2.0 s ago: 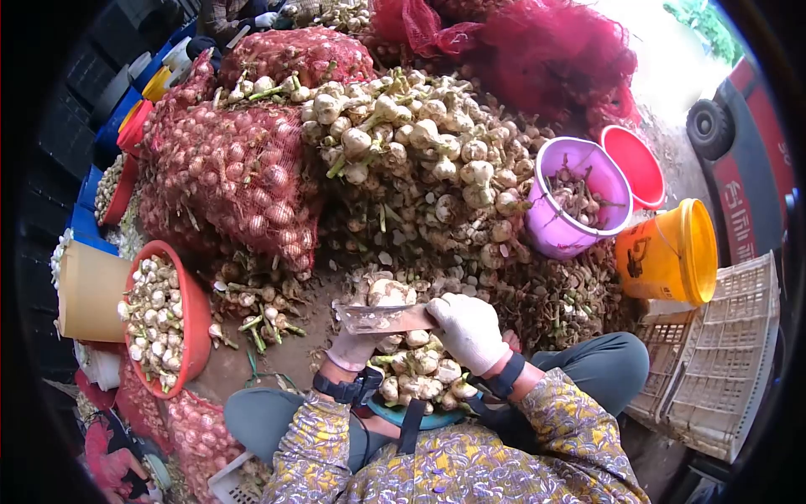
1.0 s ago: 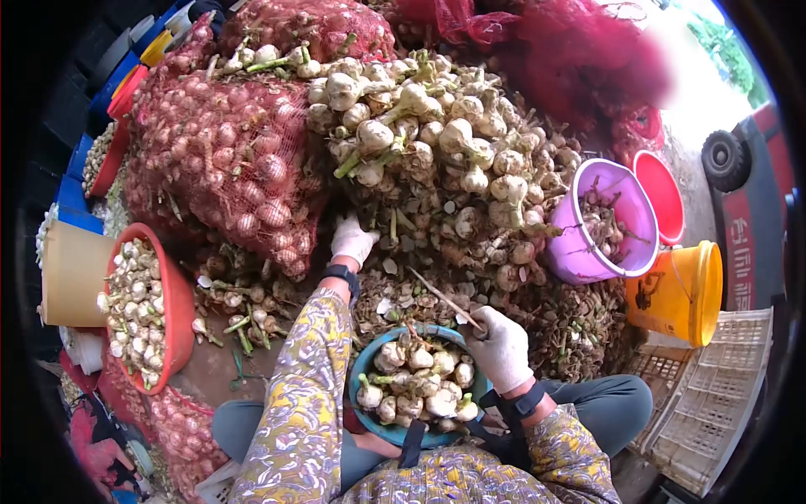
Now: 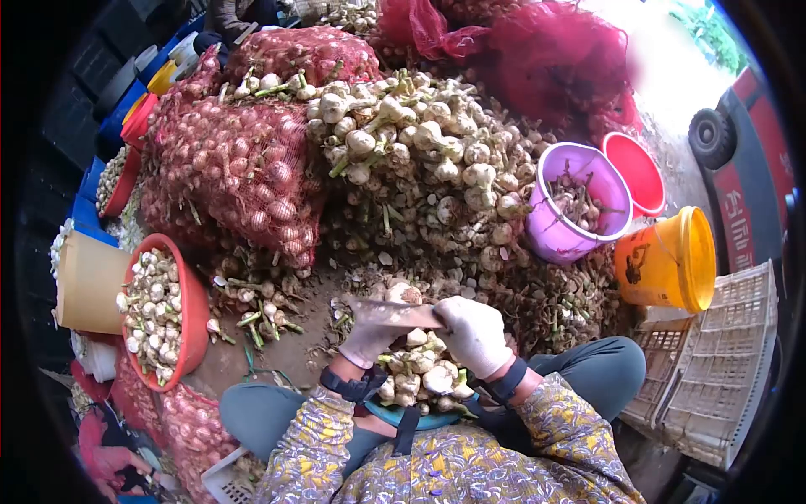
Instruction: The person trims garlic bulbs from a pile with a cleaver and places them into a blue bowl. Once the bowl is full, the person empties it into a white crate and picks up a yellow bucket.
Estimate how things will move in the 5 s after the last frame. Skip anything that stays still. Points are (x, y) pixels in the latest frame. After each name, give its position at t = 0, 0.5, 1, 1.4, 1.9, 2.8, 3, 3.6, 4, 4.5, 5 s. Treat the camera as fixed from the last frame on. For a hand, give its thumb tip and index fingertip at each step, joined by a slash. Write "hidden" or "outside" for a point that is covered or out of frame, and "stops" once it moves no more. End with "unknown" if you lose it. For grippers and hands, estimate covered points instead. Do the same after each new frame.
cleaver with wooden handle: (398, 315) (418, 304) (433, 272) (428, 292) (437, 271) (425, 261) (400, 280) (415, 296) (440, 279) (435, 265) (424, 270)
garlic bulb: (402, 297) (395, 311) (414, 368) hidden hidden hidden hidden hidden hidden hidden hidden
garlic bulb: hidden hidden hidden hidden hidden (359, 253) (389, 266) (389, 308) (420, 363) hidden hidden
left hand: (415, 319)/(418, 296) (415, 328)/(404, 299) (395, 381)/(410, 375) (378, 305)/(385, 289) (355, 237)/(346, 237) (360, 273)/(361, 260) (391, 295)/(392, 270) (405, 329)/(398, 300) (409, 386)/(427, 368) (341, 250)/(336, 256) (351, 243)/(348, 246)
right hand: (438, 322)/(440, 316) (446, 310)/(446, 303) (461, 306)/(465, 293) (437, 318)/(442, 304) (443, 301)/(449, 288) (436, 293)/(443, 281) (431, 296)/(432, 289) (453, 298)/(451, 297) (463, 304)/(464, 293) (451, 296)/(458, 286) (444, 303)/(449, 289)

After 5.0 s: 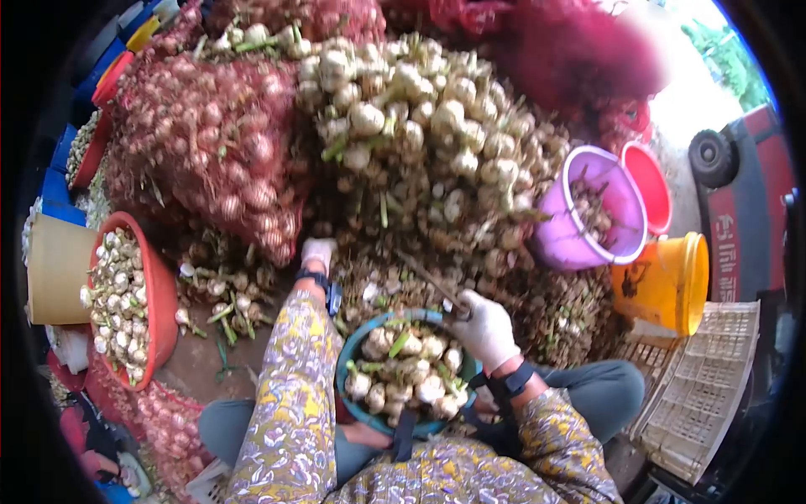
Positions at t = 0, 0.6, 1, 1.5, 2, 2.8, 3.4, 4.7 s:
cleaver with wooden handle: (431, 280) (405, 319) (383, 355) (407, 326) (439, 285) (471, 267) (454, 304) (440, 275)
garlic bulb: hidden (378, 293) (383, 327) (402, 364) hidden hidden hidden hidden
garlic bulb: hidden hidden hidden hidden (339, 246) (428, 323) (435, 364) hidden
left hand: (336, 229)/(332, 231) (387, 327)/(382, 296) (401, 350)/(393, 316) (419, 382)/(416, 356) (353, 257)/(339, 241) (445, 350)/(440, 308) (458, 394)/(441, 342) (370, 268)/(369, 255)
right hand: (451, 320)/(458, 304) (445, 338)/(450, 332) (443, 362)/(445, 356) (445, 346)/(452, 336) (463, 326)/(467, 311) (447, 317)/(445, 302) (484, 327)/(490, 323) (446, 313)/(458, 302)

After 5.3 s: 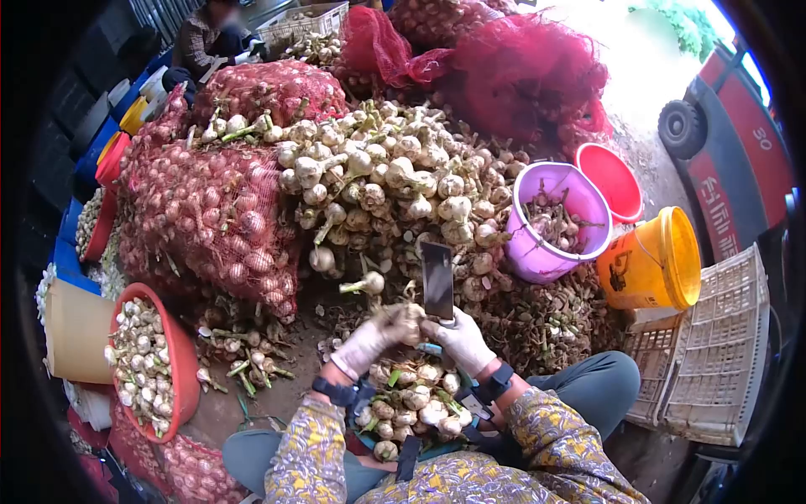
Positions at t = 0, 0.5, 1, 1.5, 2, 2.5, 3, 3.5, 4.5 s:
cleaver with wooden handle: (437, 283) (429, 302) (393, 399) (411, 339) (456, 315) (471, 341) (435, 290) outside outside
blue plastic bowl: (413, 403) (413, 403) (413, 403) (413, 403) (413, 403) (415, 399) (325, 379) hidden hidden
garlic bulb: (407, 323) (399, 344) (385, 362) (381, 401) (404, 414) hidden hidden hidden hidden
left hand: (409, 330)/(411, 310) (416, 361)/(400, 326) (363, 381)/(393, 378) (393, 439)/(382, 372) (404, 419)/(407, 397) (362, 393)/(357, 395) (250, 350)/(246, 347) unknown
right hand: (423, 324)/(425, 315) (426, 348)/(430, 332) (443, 390)/(441, 384) (446, 359)/(452, 352) (462, 350)/(468, 338) (468, 366)/(470, 363) (433, 340)/(425, 332) outside outside

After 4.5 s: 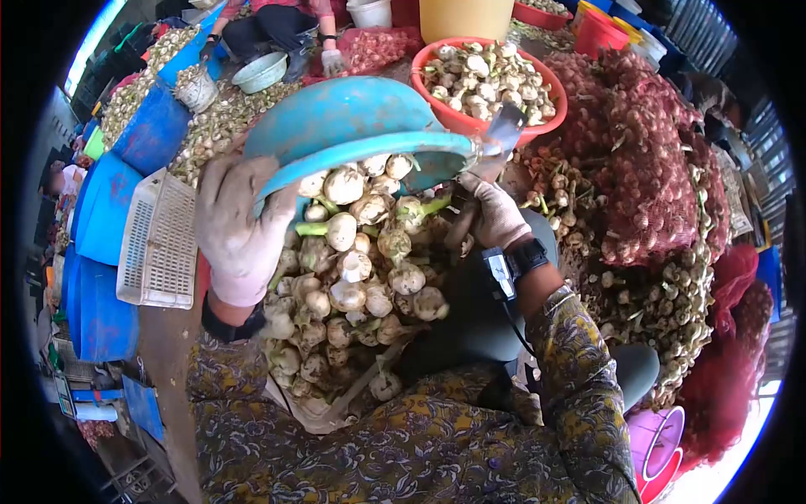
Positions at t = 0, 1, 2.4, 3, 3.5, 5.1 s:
cleaver with wooden handle: (496, 145) (485, 121) hidden hidden hidden (561, 442)
blue plastic bowl: (359, 141) (337, 165) (654, 409) (653, 438) (621, 453) (582, 442)
garlic bulb: hidden hidden (244, 198) (266, 208) (271, 178) hidden
left hand: (295, 180)/(275, 172) (264, 241)/(240, 210) (245, 216)/(246, 204) (248, 207)/(248, 208) (277, 178)/(287, 171) (591, 238)/(592, 231)
right hand: (463, 176)/(455, 172) (466, 139)/(468, 133) (664, 344)/(671, 342) (656, 381)/(664, 380) (657, 434)/(662, 430) outside

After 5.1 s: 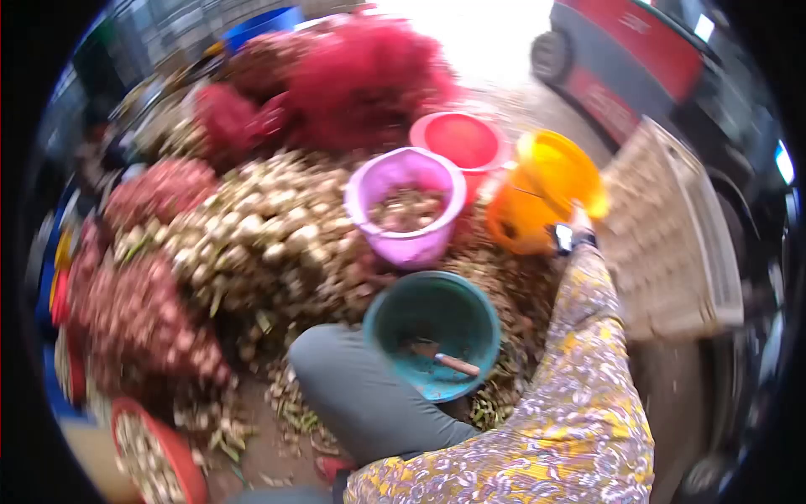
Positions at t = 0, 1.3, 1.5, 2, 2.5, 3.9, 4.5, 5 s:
yellow bucket with black print: (545, 193) (130, 226) (117, 271) (120, 282) (137, 317) (219, 399) (102, 428) (72, 319)
garlic bulb: hidden hidden hidden (323, 503) (323, 503) outside outside hidden
left hand: outside/(206, 498) (244, 498)/(233, 483) outside/(237, 485) outside outside outside outside unknown
right hand: (580, 191)/(571, 200) (168, 234)/(183, 235) (132, 249)/(149, 256) (108, 245)/(129, 251) (105, 320)/(126, 303) (176, 393)/(198, 370) unknown

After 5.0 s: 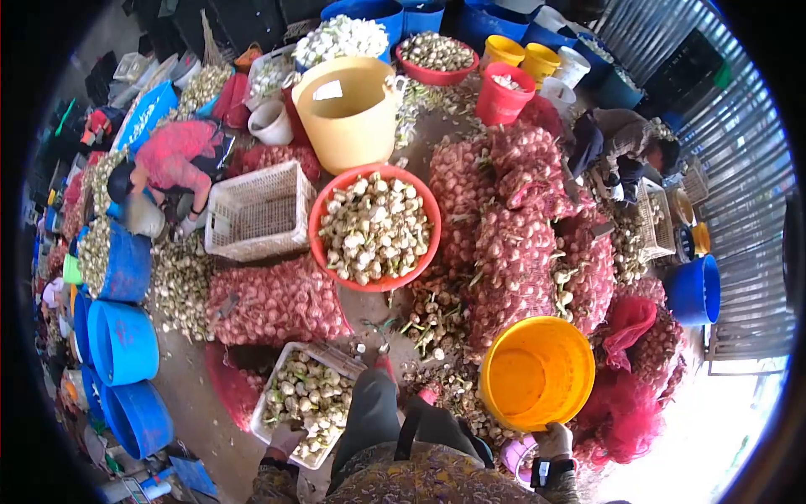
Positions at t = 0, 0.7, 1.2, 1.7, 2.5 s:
yellow bucket with black print: (536, 373) (548, 293) (526, 197) (479, 69) outside
left hand: (305, 432)/(301, 425) (237, 255)/(236, 250) (265, 184)/(266, 186) (354, 114)/(350, 119) outside
right hand: (546, 425)/(540, 419) (552, 349)/(559, 344) (558, 204)/(558, 210) (506, 68)/(510, 73) outside

